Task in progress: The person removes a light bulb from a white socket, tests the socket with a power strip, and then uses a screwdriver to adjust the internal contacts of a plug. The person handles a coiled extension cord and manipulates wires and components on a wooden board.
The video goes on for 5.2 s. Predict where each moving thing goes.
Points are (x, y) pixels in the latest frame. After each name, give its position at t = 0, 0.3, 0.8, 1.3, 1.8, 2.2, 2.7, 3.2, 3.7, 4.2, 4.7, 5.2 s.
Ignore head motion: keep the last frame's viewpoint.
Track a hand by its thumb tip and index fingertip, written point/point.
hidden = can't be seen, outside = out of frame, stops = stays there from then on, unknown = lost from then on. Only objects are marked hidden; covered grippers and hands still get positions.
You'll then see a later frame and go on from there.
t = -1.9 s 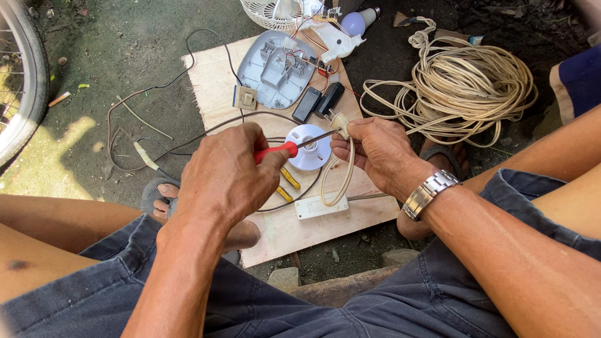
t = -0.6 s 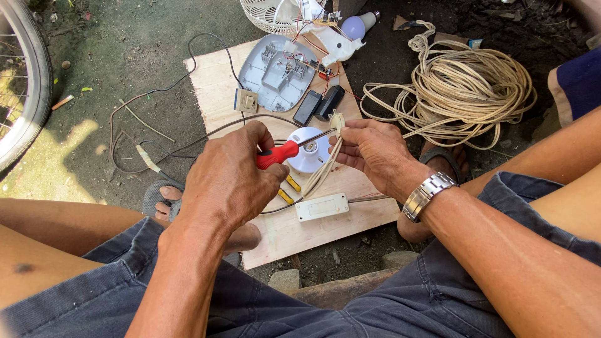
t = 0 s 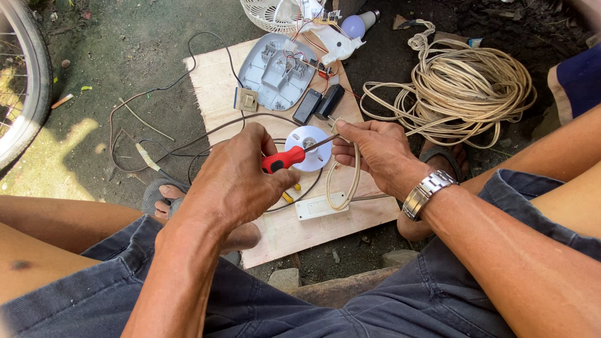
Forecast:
red-handled screwdriver: (295, 155) (295, 155) (293, 155) (296, 156) (292, 153) (292, 156) (293, 156) (291, 157) (291, 156) (287, 157) (286, 160) (285, 164)
left hand: (302, 173)/(270, 164) (290, 158)/(270, 175) (288, 149)/(269, 177) (292, 153)/(269, 175) (297, 157)/(268, 167) (288, 154)/(266, 174) (302, 168)/(270, 167) (299, 168)/(267, 164) (289, 165)/(267, 165) (285, 160)/(262, 170) (287, 157)/(264, 175) (286, 150)/(273, 177)

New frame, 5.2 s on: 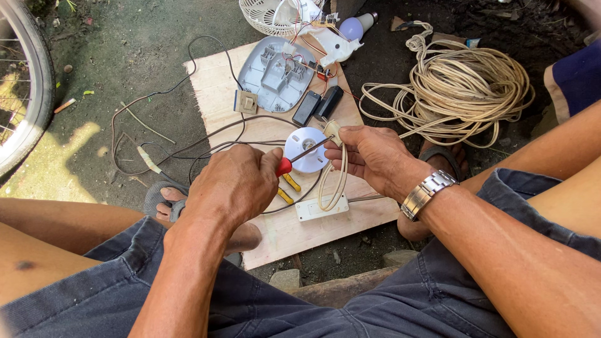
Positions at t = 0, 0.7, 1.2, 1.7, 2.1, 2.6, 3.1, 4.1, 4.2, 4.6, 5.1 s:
red-handled screwdriver: (284, 165) (290, 168) (288, 168) (309, 129) (308, 131) (303, 135) (294, 133) (270, 126) (269, 124) (262, 120) (257, 115)
cream plug with short cord: (332, 131) (334, 131) (338, 128) (323, 141) (322, 139) (320, 137) (320, 132) (336, 116) (336, 114) (344, 110) (352, 95)
cream plug cover half: (332, 131) (334, 131) (338, 128) (320, 140) (320, 139) (315, 136) (313, 133) (303, 120) (303, 118) (296, 112) (290, 100)
left hand: (285, 151)/(272, 178) (306, 181)/(270, 176) (314, 169)/(285, 191) (317, 150)/(307, 151) (313, 143)/(308, 141) (314, 141)/(307, 144) (307, 138)/(305, 145) (297, 128)/(302, 125) (297, 128)/(302, 125) (291, 120)/(294, 116) (284, 113)/(297, 99)
right hand: (343, 131)/(335, 136) (345, 131)/(335, 136) (348, 129)/(340, 131) (329, 144)/(313, 139) (327, 142)/(310, 140) (329, 143)/(314, 142) (323, 133)/(313, 141) (332, 122)/(323, 124) (330, 122)/(325, 127) (335, 114)/(324, 120) (339, 94)/(334, 97)

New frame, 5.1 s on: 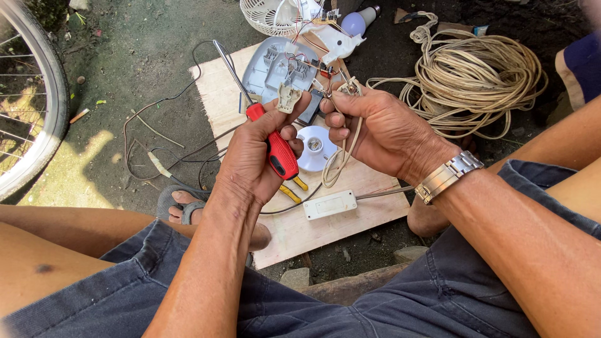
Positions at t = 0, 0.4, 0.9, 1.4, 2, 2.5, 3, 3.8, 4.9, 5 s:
red-handled screwdriver: (256, 114) (257, 112) (269, 129) (261, 136) (285, 89) (283, 79) (263, 68) (268, 66) (289, 57) (289, 71)
cream plug with short cord: (350, 89) (351, 88) (360, 104) (349, 116) (357, 104) (360, 94) (359, 78) (361, 77) (352, 102) (352, 107)
cream plug cover half: (288, 98) (293, 100) (293, 136) (285, 150) hidden hidden hidden hidden hidden hidden
left hand: (283, 110)/(296, 96) (286, 112)/(295, 103) (287, 139)/(287, 145) (272, 143)/(267, 150) (316, 89)/(315, 96) (319, 79)/(319, 88) (300, 59)/(302, 62) (307, 65)/(305, 74) (323, 70)/(314, 96) (325, 74)/(317, 103)
right hand: (337, 89)/(332, 93) (339, 90)/(336, 95) (344, 110)/(344, 116) (335, 116)/(327, 124) (365, 71)/(340, 101) (380, 51)/(343, 92) (327, 75)/(321, 88) (327, 82)/(319, 86) (341, 74)/(328, 85) (341, 81)/(329, 91)

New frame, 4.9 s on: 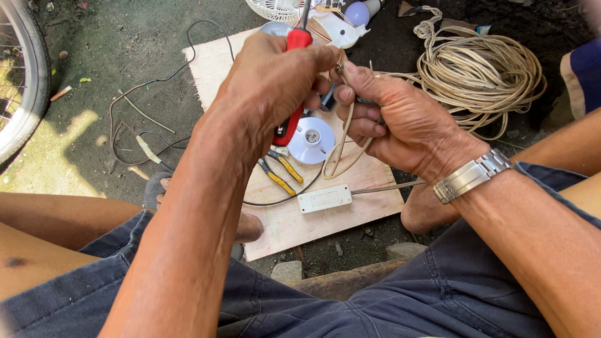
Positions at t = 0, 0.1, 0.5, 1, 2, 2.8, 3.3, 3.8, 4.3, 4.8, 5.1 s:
red-handled screwdriver: (299, 41) (297, 56) (284, 98) (297, 138) (284, 149) (283, 147) (284, 155) (292, 144) (289, 149) (285, 150) (282, 156)
cream plug with short cord: (362, 94) (361, 99) (362, 115) (375, 105) (370, 113) (369, 100) (375, 103) (382, 98) (373, 107) (372, 111) (379, 99)
left hand: (334, 57)/(322, 86) (336, 62)/(325, 94) (310, 106)/(298, 131) (300, 140)/(312, 145) (260, 142)/(290, 156) (263, 144)/(282, 158) (267, 151)/(280, 174) (284, 143)/(297, 167) (284, 146)/(297, 167) (266, 142)/(294, 157) (275, 154)/(285, 177)
right hand: (352, 63)/(337, 75) (352, 71)/(337, 81) (351, 86)/(339, 95) (373, 68)/(365, 81) (355, 83)/(356, 93) (354, 66)/(358, 92) (353, 75)/(368, 96) (367, 51)/(367, 78) (365, 57)/(358, 87) (361, 67)/(345, 86) (354, 73)/(332, 103)

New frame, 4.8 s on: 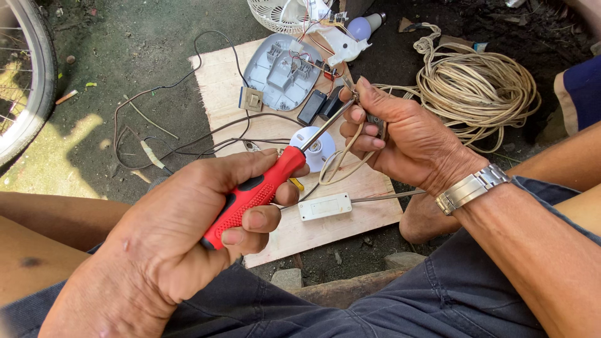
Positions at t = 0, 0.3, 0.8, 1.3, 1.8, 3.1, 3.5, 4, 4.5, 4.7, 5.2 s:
red-handled screwdriver: (291, 159) (287, 164) (292, 166) (291, 168) (288, 171) (295, 188) (299, 182) (288, 182) (294, 186) (293, 184) (271, 144)
cream plug with short cord: (374, 121) (381, 110) (388, 111) (382, 110) (381, 113) (369, 134) (376, 125) (372, 123) (369, 132) (368, 131) (367, 123)
left hand: (273, 151)/(299, 166) (281, 162)/(290, 184) (272, 158)/(293, 181) (277, 173)/(292, 181) (269, 171)/(290, 181) (290, 203)/(290, 176) (299, 194)/(302, 174) (277, 175)/(290, 197) (297, 179)/(282, 207) (298, 178)/(281, 214) (294, 169)/(271, 192)
right hand: (363, 80)/(348, 97) (357, 85)/(335, 113) (359, 92)/(340, 122) (352, 98)/(337, 133) (348, 95)/(346, 134) (343, 124)/(352, 160) (347, 110)/(358, 148) (340, 112)/(347, 151) (339, 122)/(350, 158) (340, 121)/(352, 158) (331, 115)/(320, 143)

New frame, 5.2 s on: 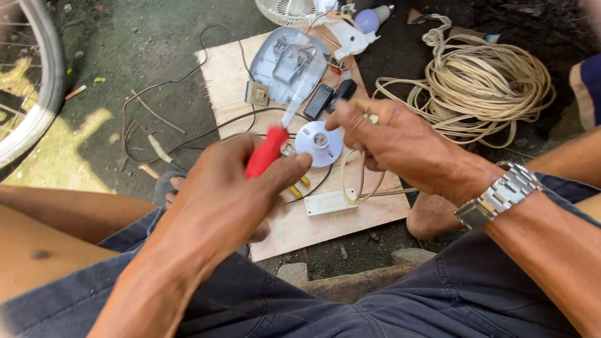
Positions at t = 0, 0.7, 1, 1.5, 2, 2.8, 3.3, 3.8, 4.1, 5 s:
red-handled screwdriver: (275, 139) (250, 76) (261, 84) (262, 94) (269, 84) (280, 52) (288, 125) (289, 163) (283, 164) (272, 169)
cream plug with short cord: (372, 118) (365, 122) (368, 119) (360, 128) (360, 124) (363, 130) (382, 114) (381, 116) (379, 118) (381, 125)
left hand: (299, 165)/(276, 187) (298, 85)/(284, 96) (298, 95)/(288, 109) (295, 115)/(291, 119) (304, 109)/(299, 111) (319, 92)/(301, 74) (302, 129)/(310, 168) (287, 158)/(267, 223) (289, 156)/(258, 230) (269, 166)/(263, 206)
right hand: (336, 110)/(325, 138) (327, 127)/(325, 139) (331, 120)/(330, 136) (327, 131)/(324, 144) (332, 115)/(322, 149) (342, 87)/(324, 127) (369, 74)/(360, 102) (372, 73)/(361, 103) (368, 75)/(356, 103) (360, 87)/(351, 120)

